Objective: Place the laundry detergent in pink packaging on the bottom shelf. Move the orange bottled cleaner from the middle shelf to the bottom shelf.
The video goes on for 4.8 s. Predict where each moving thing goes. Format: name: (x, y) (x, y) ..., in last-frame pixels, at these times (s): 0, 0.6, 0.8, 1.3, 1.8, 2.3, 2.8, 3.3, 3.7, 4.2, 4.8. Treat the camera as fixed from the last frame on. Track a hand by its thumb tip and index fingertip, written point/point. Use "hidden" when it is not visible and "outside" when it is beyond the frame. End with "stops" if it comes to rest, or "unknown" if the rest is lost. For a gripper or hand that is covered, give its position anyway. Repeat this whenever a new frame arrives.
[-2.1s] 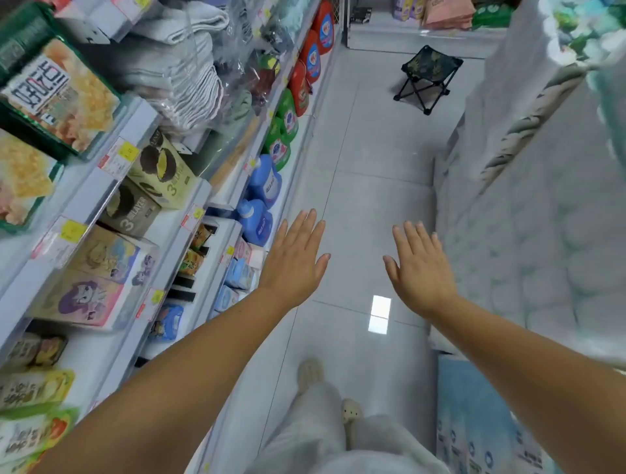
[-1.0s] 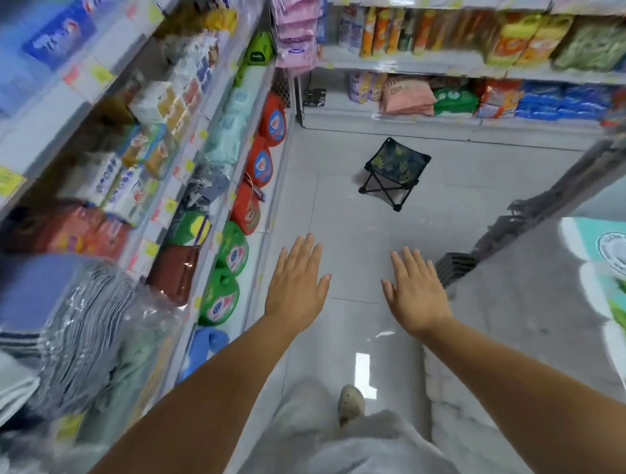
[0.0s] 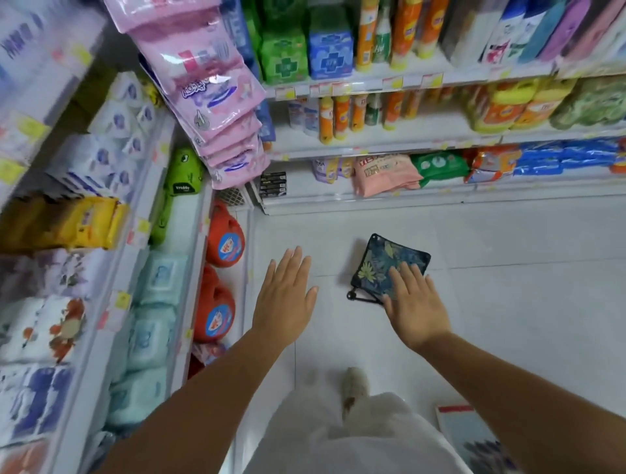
left hand: (313, 286)/(304, 260) (297, 151)/(297, 140) (304, 125)/(303, 117) (329, 93)/(329, 84) (365, 82)/(363, 80) (410, 118)/(402, 113) (391, 147)/(388, 137) (389, 157)/(385, 144) (389, 156)/(382, 147) (400, 138)/(395, 128) (402, 135)/(400, 129)
right hand: (385, 291)/(394, 264) (351, 154)/(365, 149) (349, 126)/(363, 127) (371, 87)/(380, 102) (398, 81)/(405, 91) (439, 109)/(438, 117) (418, 138)/(422, 135) (413, 148)/(417, 142) (413, 149)/(415, 145) (417, 135)/(418, 132) (406, 116)/(417, 98)

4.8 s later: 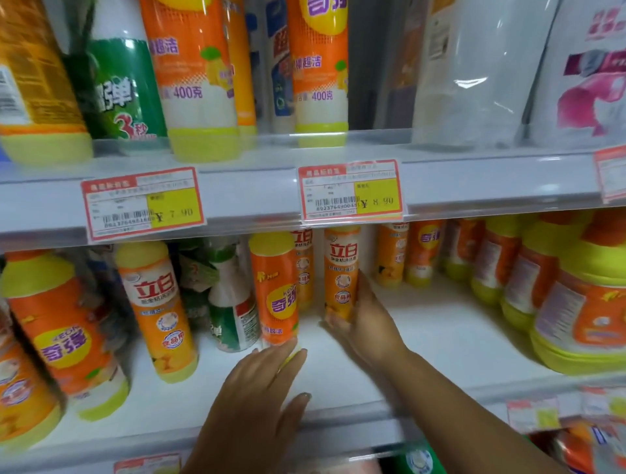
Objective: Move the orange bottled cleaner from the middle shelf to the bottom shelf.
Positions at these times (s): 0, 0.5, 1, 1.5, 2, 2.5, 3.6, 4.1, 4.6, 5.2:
orange Keon dish soap bottle with orange cap: (319, 49) (319, 49) (319, 49) (319, 49) (340, 7) (564, 41) (409, 300) (379, 332) stops
orange Keon dish soap bottle with orange cap: (194, 59) (194, 59) (194, 59) (194, 59) (194, 59) (194, 59) (194, 59) outside outside (358, 324)
orange Liby dish soap bottle with yellow cap: (341, 274) (327, 273) (319, 283) stops
left hand: (306, 393)/(305, 360) (290, 392)/(291, 351) (260, 397)/(270, 343) (76, 141)/(107, 83) (66, 207)/(96, 153) (258, 429)/(240, 245) (253, 420)/(250, 340) (57, 296)/(48, 189) (69, 268)/(24, 161) (95, 276)/(25, 165)
right hand: (324, 316)/(346, 270) (315, 311)/(334, 284) (329, 311)/(322, 274) (256, 4)/outside (280, 10)/outside unknown

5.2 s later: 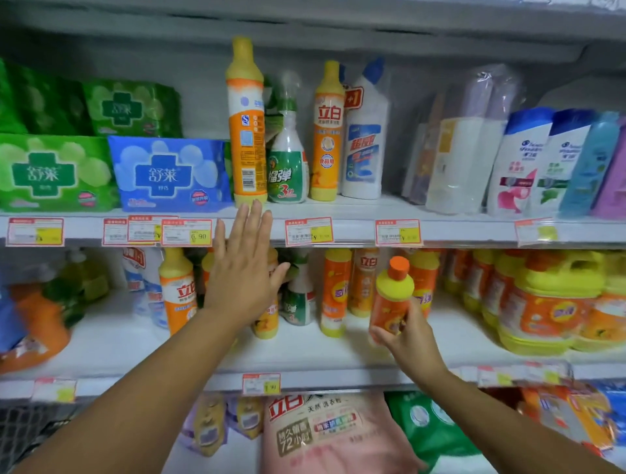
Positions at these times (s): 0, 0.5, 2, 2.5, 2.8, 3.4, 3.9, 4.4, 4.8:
orange Keon dish soap bottle with orange cap: (390, 303) (374, 298) (360, 292) stops
orange Liby dish soap bottle with yellow cap and barcode label: (246, 123) (246, 123) (333, 282) (305, 296) (306, 297) (289, 285) stops
orange Liby dish soap bottle with yellow cap: (327, 133) (327, 133) (327, 133) (327, 133) (327, 133) (327, 133) (328, 134) (370, 87) (274, 296)
left hand: (285, 261)/(264, 212) (286, 259)/(265, 212) (236, 253)/(228, 211) (237, 254)/(228, 213) (237, 255)/(228, 213) (230, 245)/(224, 210) (228, 247)/(225, 209) (222, 246)/(221, 209) (216, 246)/(219, 210)
right hand: (370, 332)/(388, 302) (358, 318)/(379, 300) (309, 314)/(328, 275) (289, 298)/(309, 281) (290, 311)/(312, 289) (323, 144)/(335, 127) (311, 148)/(332, 132) (315, 153)/(353, 99) (260, 323)/(272, 281)

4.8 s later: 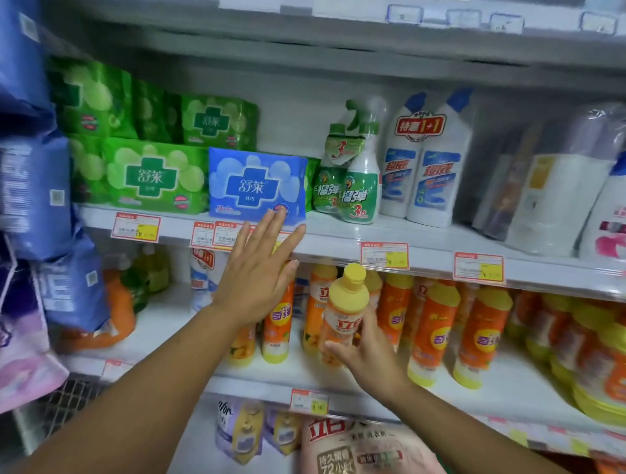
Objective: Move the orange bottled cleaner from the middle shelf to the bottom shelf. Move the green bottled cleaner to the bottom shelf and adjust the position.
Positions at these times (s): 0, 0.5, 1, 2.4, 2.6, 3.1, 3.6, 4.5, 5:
orange Liby dish soap bottle with yellow cap: (342, 316) (316, 319) (310, 315) stops
green and white spray cleaner twin pack: (350, 166) (350, 166) (350, 166) (352, 164) (352, 165) (423, 128) (397, 343) (364, 331) (361, 330)
left hand: (293, 259)/(299, 224) (289, 258)/(298, 225) (276, 256)/(283, 224) (312, 246)/(316, 212) (312, 247)/(317, 212) (305, 249)/(308, 213) (295, 288)/(293, 247) (298, 277)/(295, 238) (299, 278)/(295, 237)
right hand: (326, 342)/(343, 300) (301, 334)/(321, 310) (295, 339)/(314, 299) (342, 184)/(370, 170) (338, 185)/(370, 174) (418, 177)/(441, 131) (418, 409)/(415, 330) (376, 372)/(378, 326) (371, 369)/(384, 323)

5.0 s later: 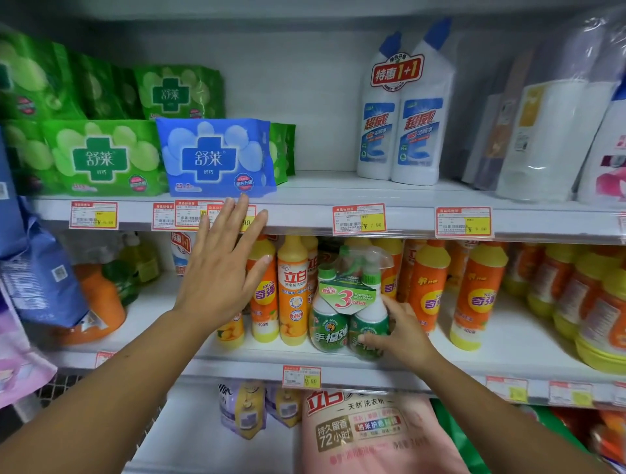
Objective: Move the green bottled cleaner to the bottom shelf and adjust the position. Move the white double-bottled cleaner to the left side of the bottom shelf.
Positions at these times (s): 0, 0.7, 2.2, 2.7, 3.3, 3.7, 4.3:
white toilet cleaner twin pack with blue caps: (404, 108) (404, 108) (370, 96) (290, 190) (138, 303) (144, 288) (152, 287)
left hand: (267, 253)/(260, 210) (316, 214)/(311, 175) (314, 215)/(309, 172) (267, 259)/(255, 219) (129, 334)/(115, 300) (129, 314)/(114, 289) (151, 318)/(127, 286)
right hand: (360, 340)/(372, 292) (430, 139)/(433, 120) (414, 142)/(419, 106) (347, 289)/(347, 238) (177, 345)/(174, 315) (169, 324)/(174, 298) (171, 332)/(185, 299)

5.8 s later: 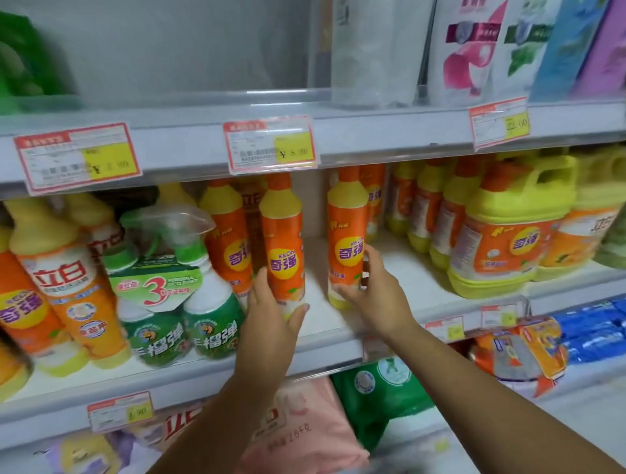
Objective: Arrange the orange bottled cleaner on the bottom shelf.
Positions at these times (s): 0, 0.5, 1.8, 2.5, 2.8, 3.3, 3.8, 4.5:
orange Keon dish soap bottle with orange cap: (346, 239) (381, 216) (378, 201) stops
orange Keon dish soap bottle with orange cap: (283, 244) (300, 241) (308, 231) (362, 231) (394, 220) (394, 216) stops
left hand: (308, 304)/(268, 264) (322, 295)/(290, 262) (331, 287)/(303, 255) (327, 319)/(311, 279) (330, 332)/(310, 289) (330, 334)/(312, 288) (294, 349)/(296, 314) (227, 365)/(232, 339)
right hand: (332, 286)/(354, 245) (365, 253)/(385, 226) (367, 243)/(388, 220) (344, 268)/(365, 244) (375, 253)/(394, 234) (376, 249)/(396, 229) (339, 262)/(351, 251) (242, 274)/(255, 241)

